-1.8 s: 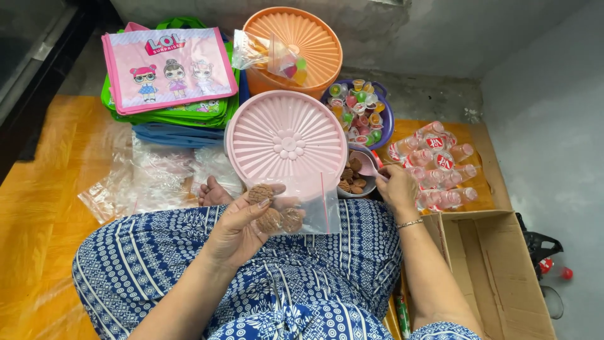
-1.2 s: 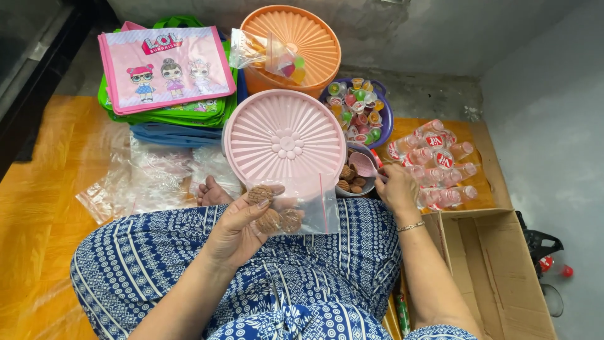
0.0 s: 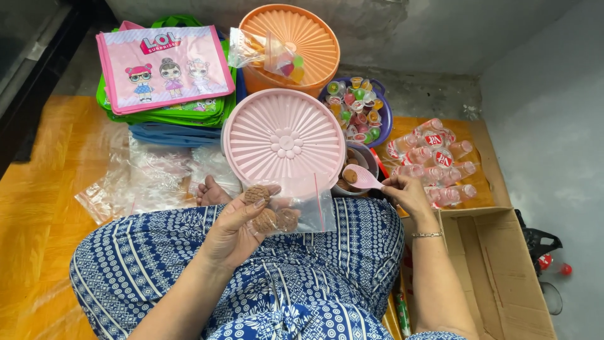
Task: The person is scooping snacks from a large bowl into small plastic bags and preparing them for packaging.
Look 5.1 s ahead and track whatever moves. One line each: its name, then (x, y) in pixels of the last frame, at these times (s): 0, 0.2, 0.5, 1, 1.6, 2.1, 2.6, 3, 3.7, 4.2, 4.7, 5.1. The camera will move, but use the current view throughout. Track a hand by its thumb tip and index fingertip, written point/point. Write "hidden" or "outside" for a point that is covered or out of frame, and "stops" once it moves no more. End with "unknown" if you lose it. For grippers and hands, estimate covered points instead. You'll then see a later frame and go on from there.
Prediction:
clear zip bag of cookies: (289, 206) (289, 205) (294, 208) (282, 220) (288, 223) (292, 224) (303, 214) (306, 207) (310, 208) (307, 209) (293, 213) (302, 214)
pink plastic rice spoon: (374, 182) (381, 182) (408, 187) (382, 215) (372, 214) (368, 219) (357, 207) (349, 191) (362, 192) (372, 194) (360, 204) (358, 198)
round brown cookie: (350, 176) (358, 172) (375, 180) (341, 219) (342, 220) (335, 226) (323, 215) (310, 202) (311, 204) (309, 202) (299, 211) (302, 207)
left hand: (263, 203)/(278, 187) (262, 203)/(278, 188) (269, 206)/(281, 190) (258, 214)/(271, 198) (269, 219)/(280, 200) (274, 221)/(279, 198) (285, 223)/(292, 199) (290, 224)/(297, 197) (283, 226)/(296, 191) (280, 220)/(294, 188) (284, 215)/(286, 201) (286, 219)/(288, 195)
right hand: (382, 189)/(383, 183) (390, 190)/(391, 183) (424, 199)/(422, 187) (409, 220)/(402, 213) (390, 218)/(384, 211) (385, 223)/(379, 215) (371, 210)/(367, 205) (363, 190)/(370, 186) (374, 192)/(386, 183) (391, 194)/(390, 192) (373, 205)/(376, 213) (371, 199)/(373, 201)

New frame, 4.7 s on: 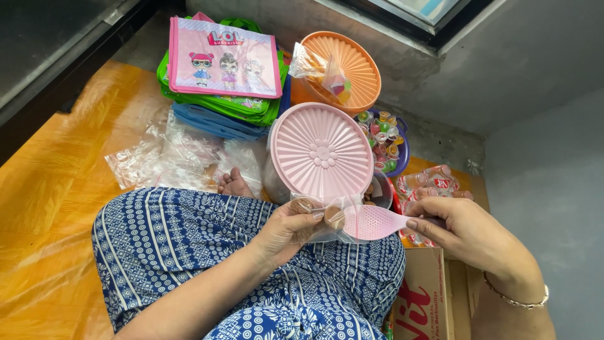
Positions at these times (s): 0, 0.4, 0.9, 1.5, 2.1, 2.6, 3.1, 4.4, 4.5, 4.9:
clear zip bag of cookies: (328, 218) (336, 221) (334, 222) (334, 221) (331, 226) (331, 219) (341, 222) (375, 224) (378, 224) (382, 210)
pink plastic rice spoon: (394, 222) (394, 216) (402, 224) (412, 223) (391, 230) (425, 236) (390, 210) (423, 220) (427, 219) (442, 211)
left hand: (320, 218)/(323, 206) (323, 222)/(324, 202) (325, 222)/(323, 201) (318, 212)/(321, 195) (322, 219)/(327, 198) (322, 219)/(328, 203) (340, 225)/(335, 201) (371, 234)/(369, 221) (369, 230)/(370, 218) (384, 224)/(382, 206)
right hand: (408, 224)/(408, 233) (407, 219)/(406, 222) (418, 234)/(417, 224) (430, 234)/(431, 226) (430, 236)/(420, 244) (440, 254)/(447, 239) (349, 214)/(356, 209) (374, 219)/(380, 215) (382, 217)/(386, 211) (392, 225)/(394, 213)

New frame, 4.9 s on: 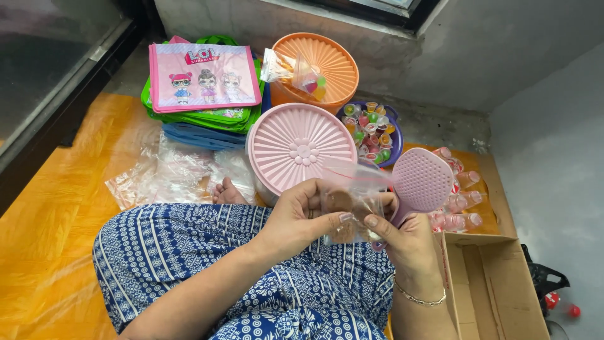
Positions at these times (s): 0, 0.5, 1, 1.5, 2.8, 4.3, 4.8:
clear zip bag of cookies: (351, 201) (339, 194) (327, 195) (324, 196) (306, 193) (303, 164) (287, 158)
pink plastic rice spoon: (412, 195) (392, 206) (376, 209) (364, 194) (403, 193) (399, 180) (403, 179)
left hand: (352, 214)/(350, 197) (357, 235)/(353, 197) (343, 219)/(330, 207) (339, 218)/(331, 191) (297, 188)/(307, 186) (295, 161)/(303, 160) (281, 155)/(290, 154)
right hand: (364, 215)/(366, 203) (362, 230)/(362, 208) (347, 229)/(348, 214) (348, 223)/(346, 209) (418, 204)/(407, 194) (375, 198)/(393, 188) (397, 193)/(397, 194)

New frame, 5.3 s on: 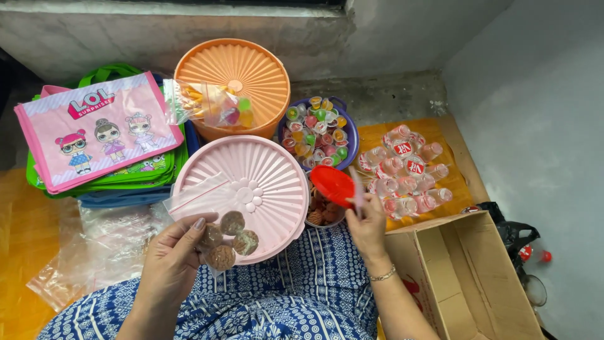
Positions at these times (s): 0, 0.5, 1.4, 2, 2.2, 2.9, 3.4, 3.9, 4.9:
clear zip bag of cookies: (212, 223) (198, 238) (221, 232) (221, 249) (221, 248) (224, 251) (249, 258) (266, 274) (249, 298)
pink plastic rice spoon: (358, 192) (362, 188) (310, 154) (329, 157) (343, 158) (348, 170) (320, 201) (296, 213) (296, 213)
small red round lid: (333, 186) (322, 201) (336, 197) (324, 199) (324, 198) (322, 201) (314, 202) stops
left hand: (201, 225)/(214, 217) (187, 241)/(202, 230) (208, 231)/(221, 223) (207, 249)/(221, 239) (207, 249)/(220, 239) (214, 253)/(227, 242) (240, 255)/(252, 244) (260, 270)/(279, 263) (259, 292)/(257, 292)
right hand: (346, 208)/(344, 200) (338, 207)/(339, 203) (312, 176)/(323, 167) (334, 175)/(336, 179) (343, 180)/(342, 181) (332, 192)/(352, 186) (331, 206)/(341, 194) (295, 243)/(294, 247) (265, 289)/(267, 282)

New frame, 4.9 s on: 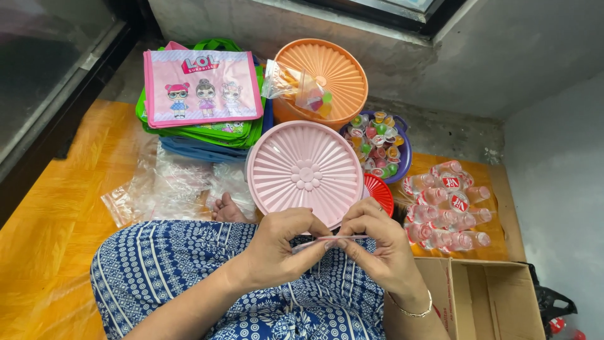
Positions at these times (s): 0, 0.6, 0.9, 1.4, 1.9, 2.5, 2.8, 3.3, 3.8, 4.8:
clear zip bag of cookies: (326, 243) (327, 239) (327, 234) (322, 235) (325, 233) (322, 186) (330, 141) (325, 103) stops
left hand: (335, 241)/(331, 241) (329, 245)/(325, 236) (324, 230)/(321, 238) (323, 231)/(323, 239) (314, 232)/(317, 235) (306, 167)/(306, 171) (320, 129)/(318, 130) (313, 100)/(305, 109) (246, 128)/(248, 126) (173, 206)/(176, 199)
right hand: (338, 241)/(339, 238) (343, 234)/(348, 237) (341, 233)/(344, 234) (338, 236)/(331, 231) (349, 226)/(347, 228) (344, 201)/(342, 195) (358, 144)/(358, 138) (346, 105)/(347, 98) (377, 145)/(380, 138) (355, 233)/(354, 230)

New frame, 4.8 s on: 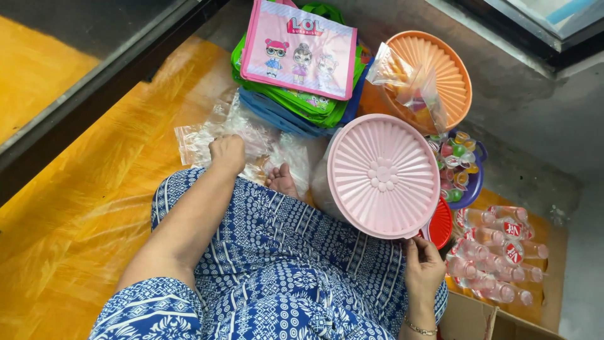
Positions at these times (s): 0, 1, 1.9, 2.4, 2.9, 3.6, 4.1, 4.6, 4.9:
empty clear zip bag: (210, 144) (228, 132) (356, 272) (369, 259) (364, 247) (362, 243) (361, 246) (353, 236) (332, 217)
left hand: (233, 155)/(236, 149) (232, 130)/(234, 127) (356, 315)/(382, 224) (366, 272)/(372, 233) (353, 252)/(356, 225) (358, 249)/(350, 222) (355, 259)/(360, 223) (362, 253)/(355, 220) (338, 236)/(333, 201)
right hand: (410, 241)/(410, 238) (387, 249)/(385, 246) (361, 270)/(367, 282) (394, 264)/(400, 253) (353, 261)/(360, 245) (352, 259)/(364, 239) (347, 262)/(351, 252) (411, 244)/(411, 235) (398, 230)/(393, 217)

